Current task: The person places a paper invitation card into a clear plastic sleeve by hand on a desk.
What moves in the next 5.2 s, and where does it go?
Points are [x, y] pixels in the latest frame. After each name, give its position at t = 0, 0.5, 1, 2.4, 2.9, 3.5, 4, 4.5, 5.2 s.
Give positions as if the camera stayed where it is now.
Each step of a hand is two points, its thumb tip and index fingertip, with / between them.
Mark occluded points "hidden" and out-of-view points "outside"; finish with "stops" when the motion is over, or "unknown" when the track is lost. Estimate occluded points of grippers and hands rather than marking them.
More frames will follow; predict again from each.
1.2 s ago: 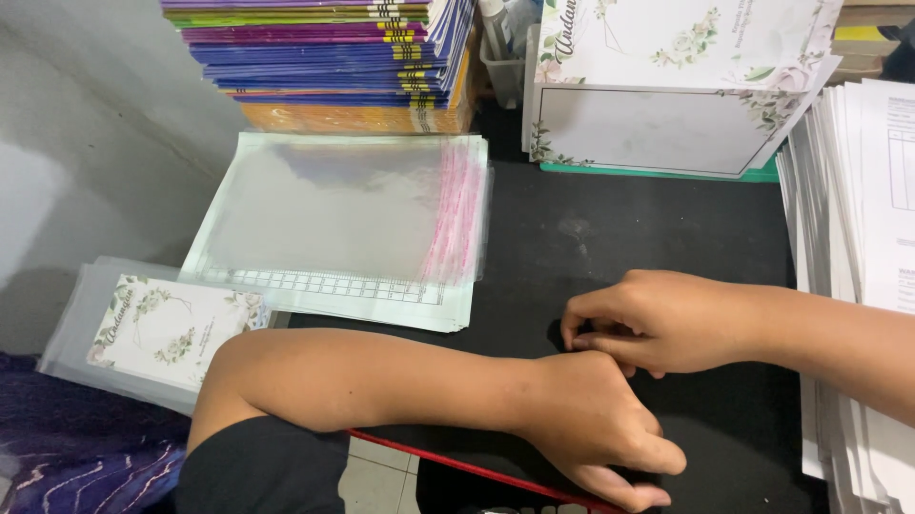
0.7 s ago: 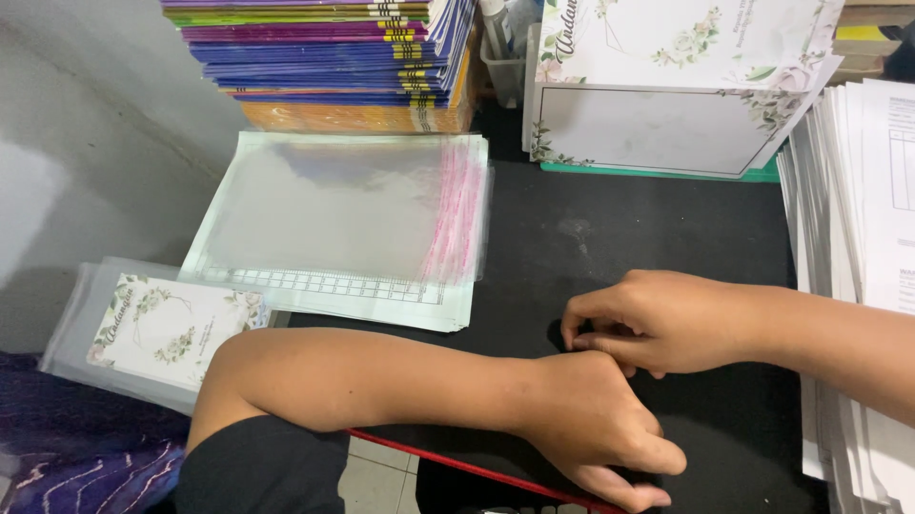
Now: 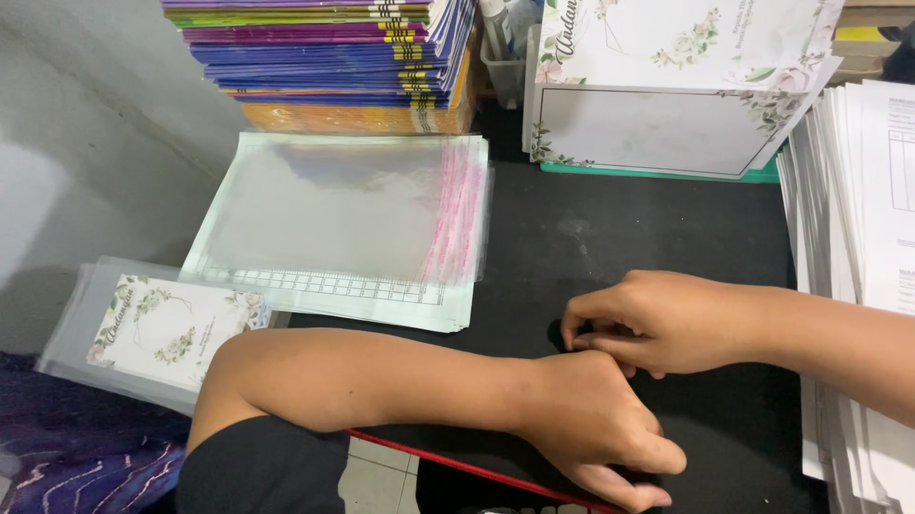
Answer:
right hand: [583, 347]/[576, 361] [583, 343]/[575, 360] [583, 347]/[576, 361] [583, 346]/[576, 361] [595, 336]/[585, 340] [635, 184]/[641, 101] [628, 198]/[636, 120] [626, 195]/[641, 98] [635, 194]/[616, 111]

